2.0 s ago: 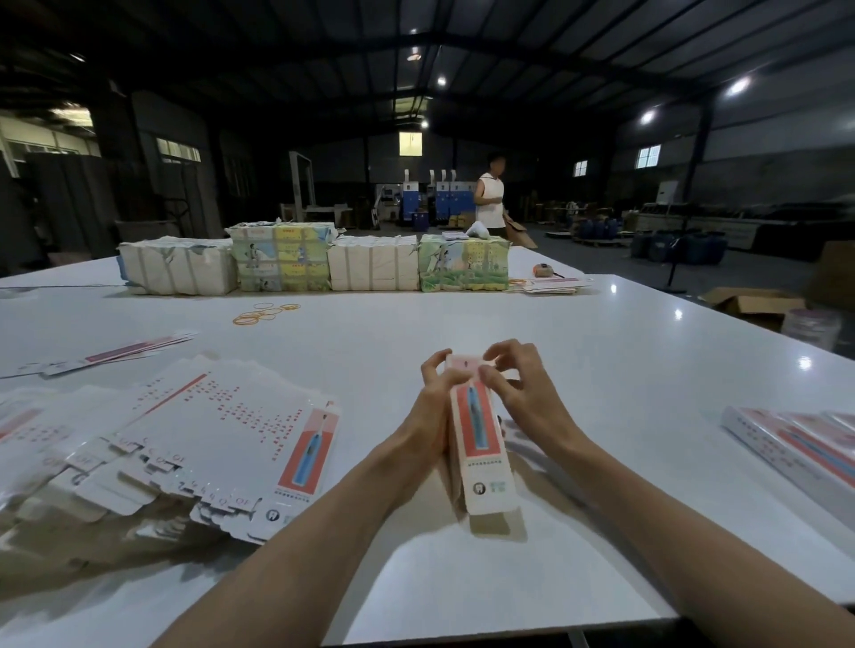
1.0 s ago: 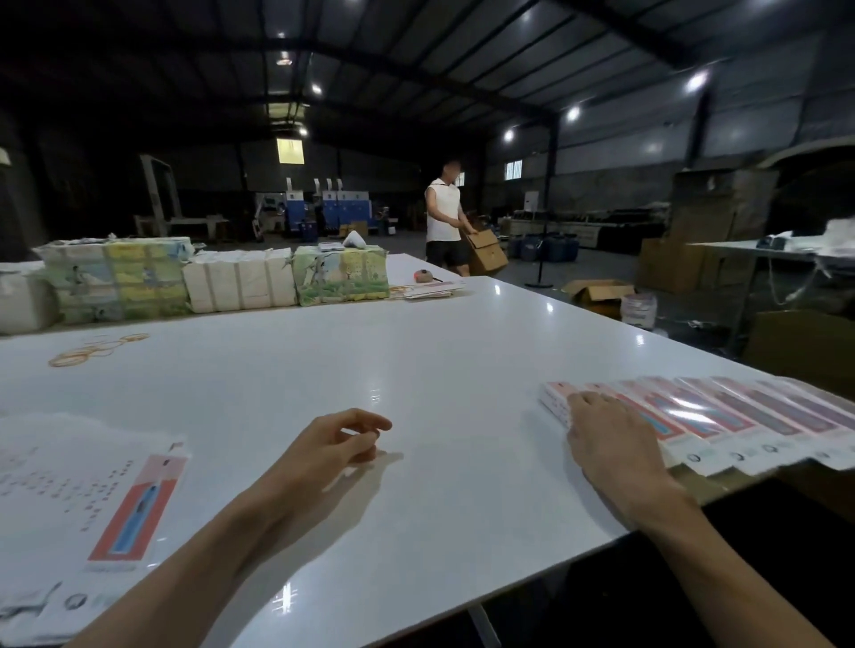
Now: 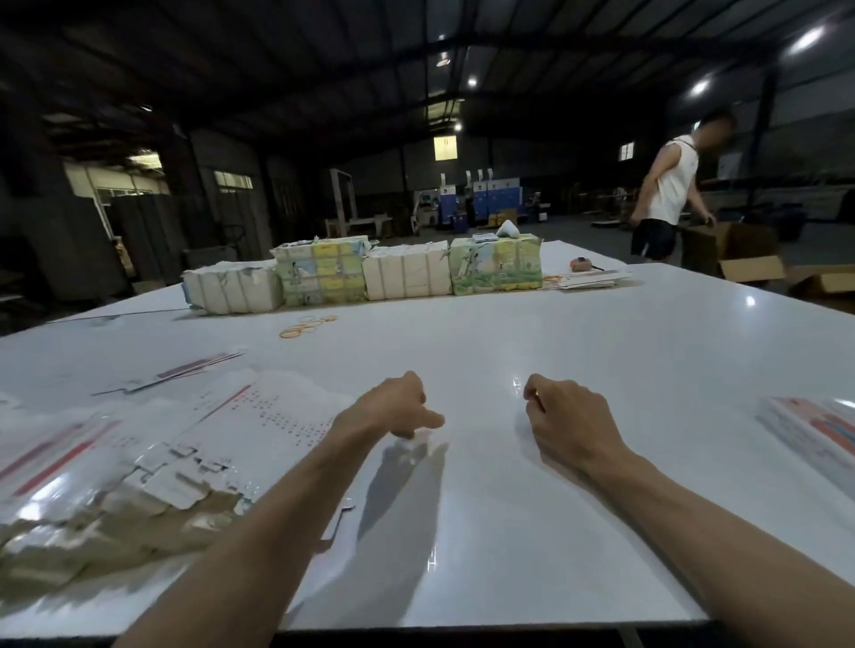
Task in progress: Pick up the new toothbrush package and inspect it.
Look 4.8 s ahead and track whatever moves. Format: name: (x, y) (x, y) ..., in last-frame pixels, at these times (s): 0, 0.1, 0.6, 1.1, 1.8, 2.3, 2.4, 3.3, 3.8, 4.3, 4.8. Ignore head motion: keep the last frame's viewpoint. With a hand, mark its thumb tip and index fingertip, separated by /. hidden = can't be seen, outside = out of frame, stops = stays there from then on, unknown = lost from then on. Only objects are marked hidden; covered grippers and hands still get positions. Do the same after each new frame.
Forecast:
white and red toothbrush package: (328, 465) (328, 465) (315, 460) (469, 421) (495, 446) (501, 442) (501, 444) (502, 428) (496, 433) (503, 441) (501, 447)
left hand: (441, 420)/(420, 401) (400, 441)/(365, 402) (355, 440)/(321, 404) (474, 366)/(491, 376) (472, 363)/(521, 401) (497, 355)/(541, 396) (505, 353)/(541, 401) (536, 379)/(487, 325) (530, 394)/(488, 337) (545, 413)/(509, 350) (544, 423)/(512, 351)
right hand: (545, 397)/(536, 399) (543, 397)/(533, 398) (542, 400)/(530, 402) (541, 380)/(529, 379) (508, 373)/(502, 370) (527, 354)/(513, 366) (525, 352)/(508, 359) (510, 347)/(521, 320) (502, 366)/(505, 344) (540, 346)/(527, 335) (538, 340)/(530, 346)

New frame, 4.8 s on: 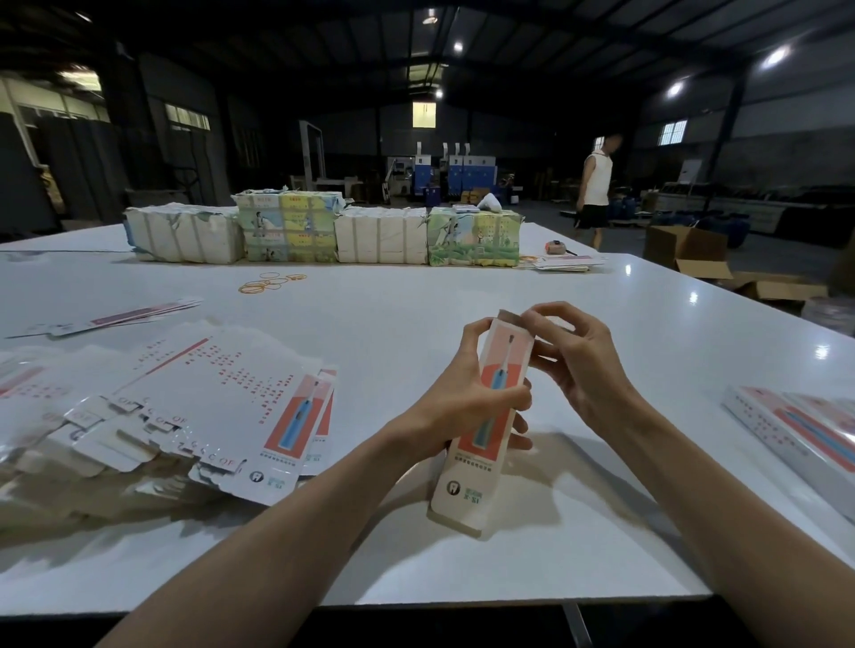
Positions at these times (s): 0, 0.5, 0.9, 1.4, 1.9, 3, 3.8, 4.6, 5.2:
white and red toothbrush package: (486, 420) (484, 422) (483, 430) (480, 427) (480, 433) (491, 441) (495, 447) (515, 436) (565, 397)
left hand: (530, 397)/(502, 322) (533, 406)/(505, 317) (532, 415)/(511, 323) (528, 407)/(507, 321) (527, 410)/(505, 331) (491, 339)/(487, 341) (486, 342)/(485, 351) (482, 346)/(481, 359) (470, 332)/(480, 349)
right hand: (531, 313)/(521, 318) (529, 327)/(523, 329) (528, 339)/(522, 339) (531, 333)/(514, 331) (511, 343)/(506, 338) (509, 344)/(505, 349) (507, 344)/(505, 355) (506, 343)/(497, 360) (533, 400)/(543, 363)

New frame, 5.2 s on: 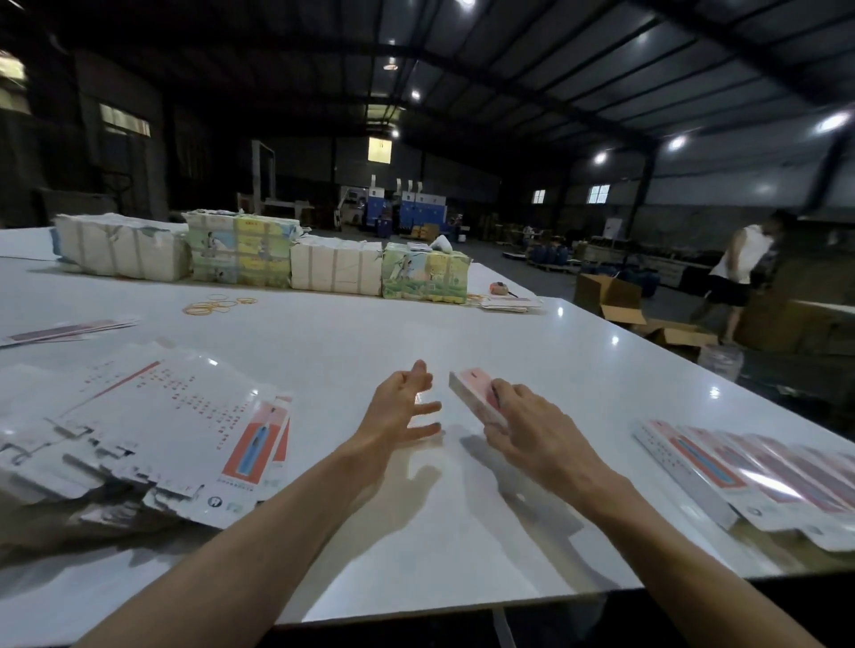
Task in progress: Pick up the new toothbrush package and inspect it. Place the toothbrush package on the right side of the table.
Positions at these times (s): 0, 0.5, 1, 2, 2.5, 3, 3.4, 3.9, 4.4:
white and red toothbrush package: (508, 425) (684, 474) (676, 453) stops
white and red toothbrush package: (240, 454) (240, 454) (240, 454) (227, 455) (367, 393) (419, 421) (417, 419) (425, 420) (418, 412)
left hand: (426, 365)/(434, 381) (462, 440)/(470, 444) (448, 415)/(456, 426) (274, 443)/(218, 389) (388, 357)/(381, 366) (398, 355)/(443, 382) (405, 356)/(440, 393) (422, 355)/(461, 403) (424, 355)/(441, 393)
right hand: (480, 428)/(489, 395) (656, 458)/(664, 439) (480, 393)/(488, 401) (465, 404)/(452, 409) (460, 393)/(449, 395) (452, 364)/(450, 341) (427, 359)/(426, 351) (450, 341)/(445, 351) (452, 343)/(445, 335)

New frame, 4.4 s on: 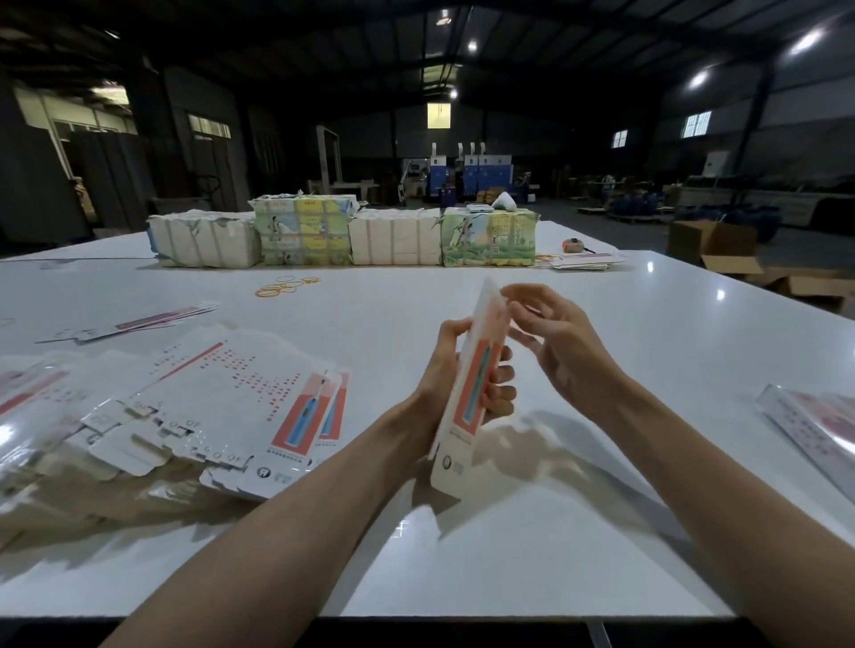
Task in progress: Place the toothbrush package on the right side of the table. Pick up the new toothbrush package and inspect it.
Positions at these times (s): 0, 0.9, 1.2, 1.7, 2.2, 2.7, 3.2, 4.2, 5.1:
white and red toothbrush package: (473, 387) (478, 395) (476, 402) (482, 411) (484, 417) (476, 414) (475, 420) (509, 391) (824, 445)
left hand: (478, 323)/(501, 365) (522, 369)/(475, 299) (519, 375)/(478, 312) (529, 385)/(494, 322) (529, 398)/(495, 320) (521, 393)/(488, 315) (522, 391)/(486, 325) (467, 319)/(488, 341) (520, 396)/(542, 401)
right hand: (510, 307)/(502, 299) (498, 320)/(492, 301) (512, 309)/(502, 301) (528, 319)/(513, 312) (520, 319)/(516, 320) (517, 318)/(503, 321) (510, 324)/(499, 324) (482, 382)/(487, 363) (654, 386)/(661, 366)

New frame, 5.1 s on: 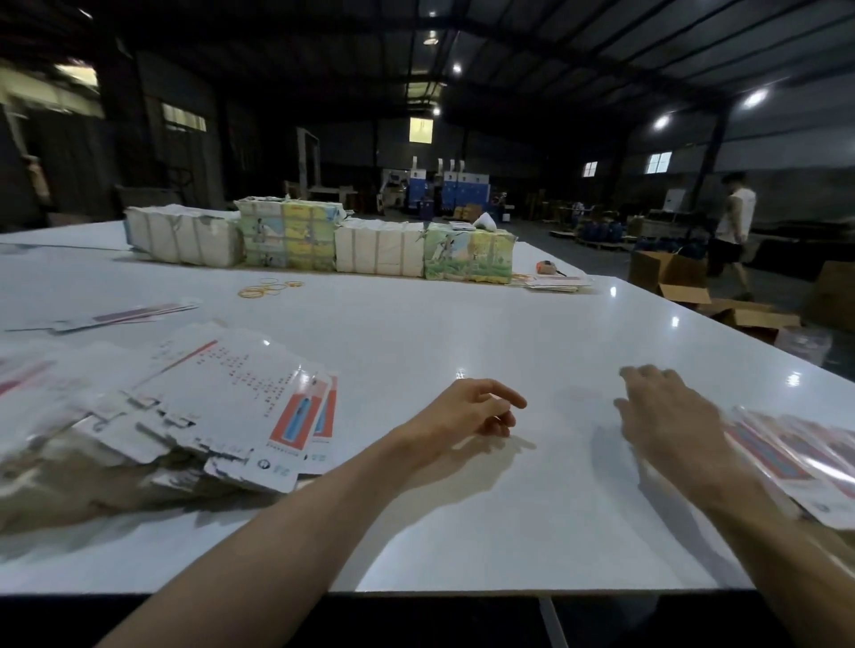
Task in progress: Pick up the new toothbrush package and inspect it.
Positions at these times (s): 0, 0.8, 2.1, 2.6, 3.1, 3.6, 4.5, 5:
white and red toothbrush package: (287, 424) hidden (475, 401) (478, 407) (476, 410) (482, 408) (480, 402) (473, 421)
left hand: (501, 403)/(520, 408) (393, 394)/(369, 374) (462, 335)/(490, 362) (467, 345)/(499, 372) (474, 342)/(515, 384) (489, 338)/(519, 384) (482, 327)/(487, 315) (509, 394)/(477, 345)
right hand: (617, 399)/(623, 381) (530, 377)/(520, 378) (525, 354)/(517, 345) (495, 350)/(489, 336) (504, 338)/(500, 344) (521, 336)/(502, 340) (502, 335)/(500, 313) (492, 347)/(484, 351)

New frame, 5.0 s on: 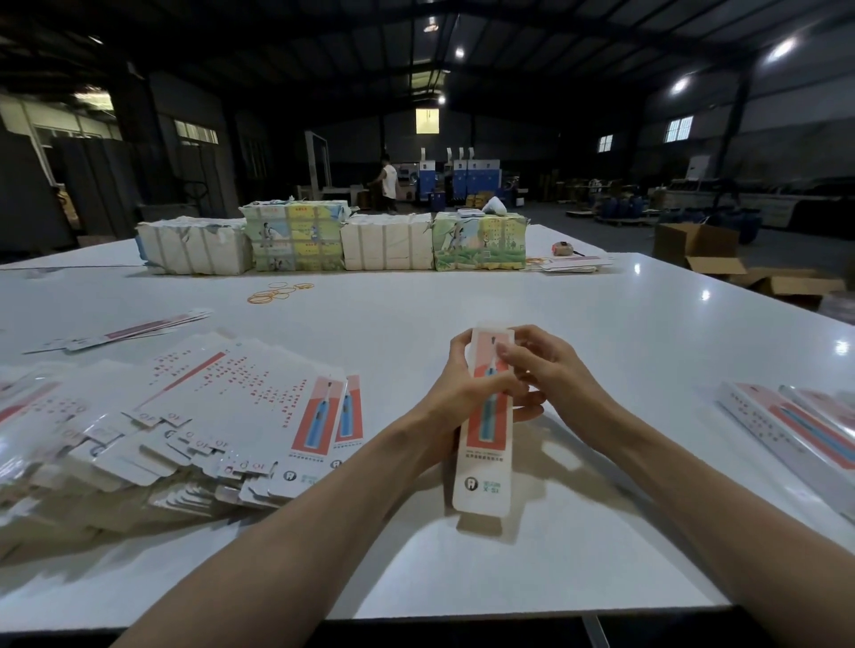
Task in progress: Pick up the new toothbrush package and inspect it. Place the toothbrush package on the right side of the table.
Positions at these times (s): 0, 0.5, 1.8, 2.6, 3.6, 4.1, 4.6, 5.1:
white and red toothbrush package: (486, 420) (487, 432) (491, 436) (482, 415) (778, 461) outside stops
white and red toothbrush package: (307, 429) (307, 429) (307, 429) (307, 429) (307, 429) (307, 429) (297, 435) (286, 440)
left hand: (524, 388)/(488, 337) (542, 406)/(510, 351) (534, 401)/(503, 325) (490, 351)/(465, 329) (514, 379)/(529, 378) (517, 393)/(534, 391) (418, 384)/(393, 384) (324, 428)/(283, 394)
right hand: (503, 338)/(495, 343) (527, 346)/(516, 340) (531, 343)/(514, 332) (501, 353)/(497, 327) (718, 432)/(722, 420) (686, 393)/(693, 366) (532, 369)/(523, 370) (533, 369)/(520, 370)

